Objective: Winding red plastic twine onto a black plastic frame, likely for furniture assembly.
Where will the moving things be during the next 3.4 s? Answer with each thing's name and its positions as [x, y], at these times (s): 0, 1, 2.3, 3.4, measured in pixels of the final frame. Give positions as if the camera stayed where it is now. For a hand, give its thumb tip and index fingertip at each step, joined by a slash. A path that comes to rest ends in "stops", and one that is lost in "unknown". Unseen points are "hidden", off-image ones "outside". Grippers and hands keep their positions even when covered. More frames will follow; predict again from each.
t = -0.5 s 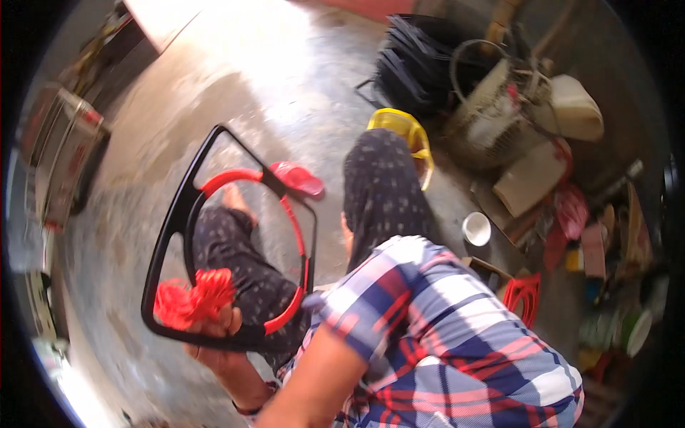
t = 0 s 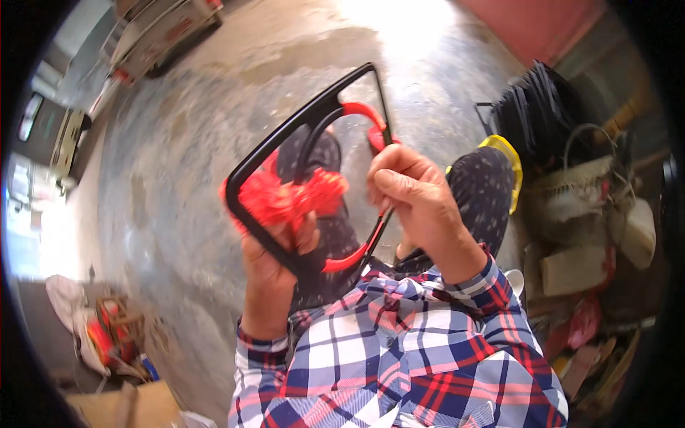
black plastic frame: [316, 177] [304, 195] [316, 195] [365, 198]
bundle of red plastic twine: [289, 199] [393, 191] [334, 164] [329, 205]
left hand: [274, 223]/[290, 191] [262, 202]/[296, 197] [261, 204]/[303, 184] [291, 196]/[344, 181]
right hand: [382, 178]/[372, 175] [396, 168]/[382, 166] [397, 153]/[371, 128] [345, 195]/[313, 182]

